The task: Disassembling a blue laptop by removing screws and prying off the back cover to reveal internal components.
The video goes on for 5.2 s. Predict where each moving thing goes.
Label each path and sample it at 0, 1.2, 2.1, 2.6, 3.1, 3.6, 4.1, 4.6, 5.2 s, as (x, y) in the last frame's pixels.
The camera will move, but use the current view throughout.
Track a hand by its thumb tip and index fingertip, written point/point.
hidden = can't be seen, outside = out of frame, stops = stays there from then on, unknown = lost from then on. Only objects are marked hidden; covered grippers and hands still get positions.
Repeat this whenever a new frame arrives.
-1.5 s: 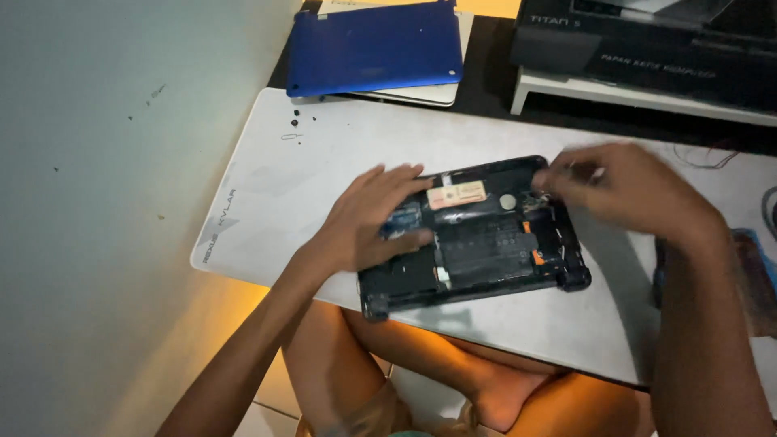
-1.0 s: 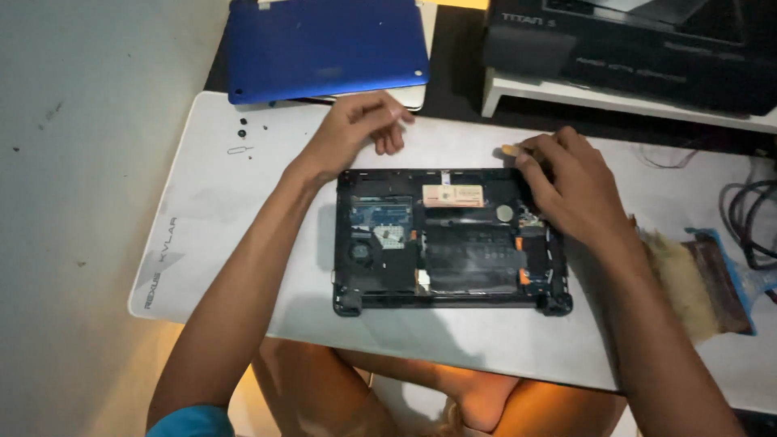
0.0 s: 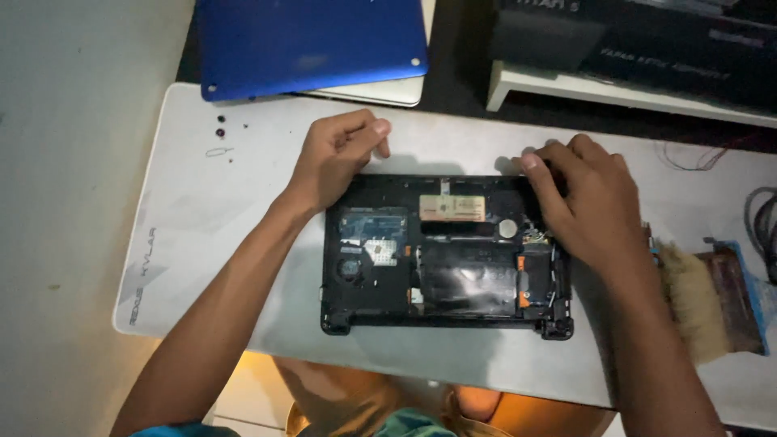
flat metal pry tool: (518, 161) (523, 162) (464, 160) (437, 130) (439, 141) (430, 141) (417, 129) (401, 150) (386, 142)
blue and black screwdriver: (641, 261) (641, 261) (641, 261) (641, 261) (641, 261) (650, 258) (647, 223) (511, 144) (511, 154)
left hand: (379, 124)/(380, 158) (425, 166)/(399, 173) (441, 177)/(436, 157) (412, 134)/(408, 144) (414, 140)/(409, 147) (400, 133)/(390, 145) (385, 124)/(368, 118) (379, 131)/(379, 129) (423, 183)/(411, 179)
right hand: (528, 162)/(532, 162) (539, 137)/(537, 177) (506, 169)/(495, 157) unknown

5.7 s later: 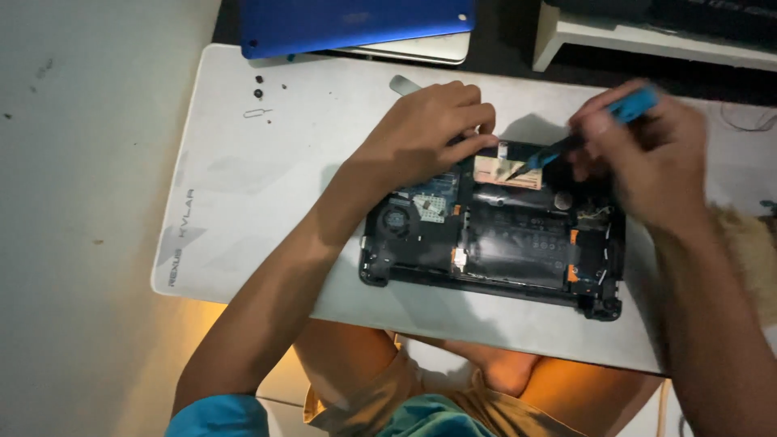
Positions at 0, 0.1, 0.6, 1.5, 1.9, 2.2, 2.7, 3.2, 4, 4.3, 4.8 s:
blue and black screwdriver: (580, 136) (566, 155) (568, 176) (562, 171) (560, 181) (553, 177) (562, 159) (544, 167) (559, 170) (556, 168) (549, 179)
left hand: (494, 143)/(483, 134) (496, 143)/(482, 136) (496, 173)/(498, 173) (516, 214)/(527, 189) (520, 208)/(514, 191) (527, 210)/(527, 185) (524, 203)/(523, 185) (531, 209)/(508, 178) (525, 214)/(513, 198) (533, 227)/(511, 191) (531, 234)/(519, 184)
right hand: (585, 126)/(585, 120) (568, 147)/(567, 144) (554, 186)/(556, 175) (556, 197)/(556, 160) (540, 176)/(593, 177) (534, 185)/(555, 167) (549, 159)/(611, 172) (556, 182)/(594, 174) (534, 183)/(558, 165) (550, 188)/(543, 166) (537, 205)/(537, 167)

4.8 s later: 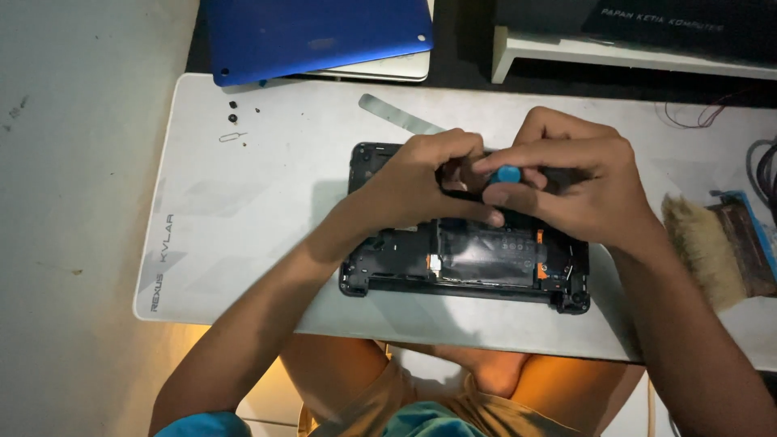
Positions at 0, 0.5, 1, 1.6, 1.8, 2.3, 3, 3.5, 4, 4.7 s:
blue and black screwdriver: (501, 180) (503, 179) (506, 176) (505, 175) (499, 174) (500, 169) (522, 154) (506, 163) (511, 156) (507, 164)
left hand: (492, 232)/(476, 187) (497, 221)/(494, 183) (481, 215)/(480, 193) (477, 212)/(481, 195) (482, 216)/(472, 188) (496, 206)/(485, 192) (499, 199)/(494, 189) (508, 204)/(491, 179) (506, 201)/(496, 189) (485, 196)/(490, 182)
right hand: (494, 204)/(488, 170) (495, 199)/(491, 168) (498, 196)/(495, 166) (491, 197)/(487, 169) (485, 196)/(478, 169) (486, 176)/(478, 163) (515, 152)/(500, 141) (500, 164)/(485, 143) stops

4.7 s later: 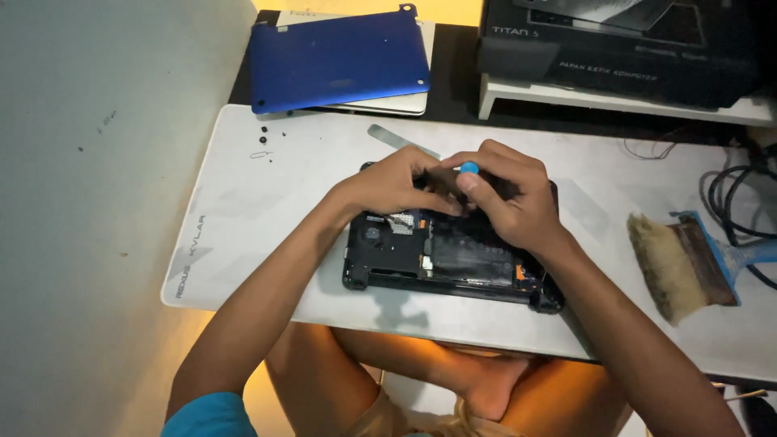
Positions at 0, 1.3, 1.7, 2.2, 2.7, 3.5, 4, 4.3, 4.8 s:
blue and black screwdriver: (465, 178) (474, 176) (473, 181) (471, 181) (467, 182) (503, 162) (501, 161) stops
left hand: (454, 211)/(458, 199) (462, 209)/(463, 198) (466, 212)/(461, 203) (462, 216)/(460, 199) (436, 203)/(439, 196) (443, 226)/(446, 225) (452, 213)/(453, 200) (456, 217)/(458, 198) (465, 228)/(457, 197)
right hand: (461, 174)/(447, 163) (478, 165)/(465, 158) (477, 167)/(470, 153) (474, 167)/(465, 155) (459, 187)/(464, 143) (509, 157)/(511, 119) (506, 159)/(507, 121) (498, 164)/(498, 127) (500, 162)/(500, 128)

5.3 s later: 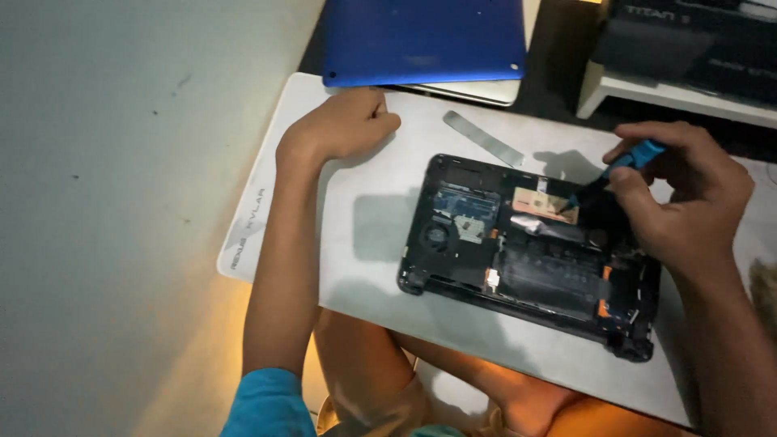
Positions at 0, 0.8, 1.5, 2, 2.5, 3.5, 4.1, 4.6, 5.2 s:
blue and black screwdriver: (609, 177) (647, 149) (663, 147) (680, 144) (765, 136) (689, 157) (696, 149) (702, 160) (711, 173)
left hand: (388, 124)/(372, 136) (477, 137)/(468, 128) (502, 143)/(489, 141) (440, 84)/(435, 95) (459, 126)/(443, 126) (641, 209)/(642, 198) (663, 194)/(651, 197) (658, 202)/(658, 193) (675, 206)/(687, 191)
right hand: (620, 174)/(629, 132) (664, 135)/(666, 102) (637, 144)/(647, 132) (656, 149)/(651, 135) outside/(737, 117) (682, 142)/(695, 153) (679, 140)/(695, 149) (688, 164)/(692, 155) (690, 161)/(718, 156)

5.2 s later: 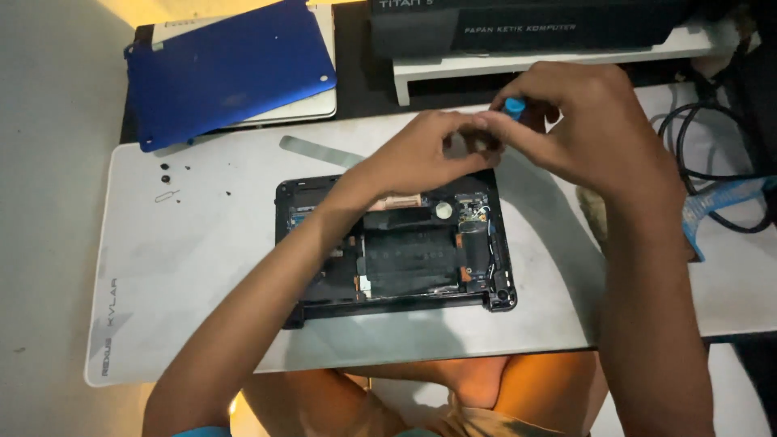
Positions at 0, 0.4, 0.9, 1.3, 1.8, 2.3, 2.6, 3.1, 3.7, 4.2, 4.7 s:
blue and black screwdriver: (506, 124) (505, 119) (504, 114) (509, 116) (519, 119) (513, 124) (508, 129) (503, 126) (509, 124) (512, 123) (503, 139)
left hand: (494, 160)/(502, 143) (489, 151)/(508, 133) (493, 148)/(506, 139) (498, 147)/(509, 129) (489, 153)/(506, 139) (467, 156)/(491, 147) (469, 154)/(489, 144) (466, 156)/(491, 142) (466, 156)/(489, 147) (461, 155)/(487, 149) (458, 162)/(474, 157)
right hand: (487, 119)/(505, 108) (491, 125)/(503, 103) (493, 125)/(502, 104) (504, 125)/(497, 92) (512, 109)/(524, 100) (513, 119)/(532, 107) (508, 123)/(523, 111) (502, 122)/(517, 113) (513, 123)/(532, 116) (521, 130)/(519, 126) (507, 146)/(544, 136)

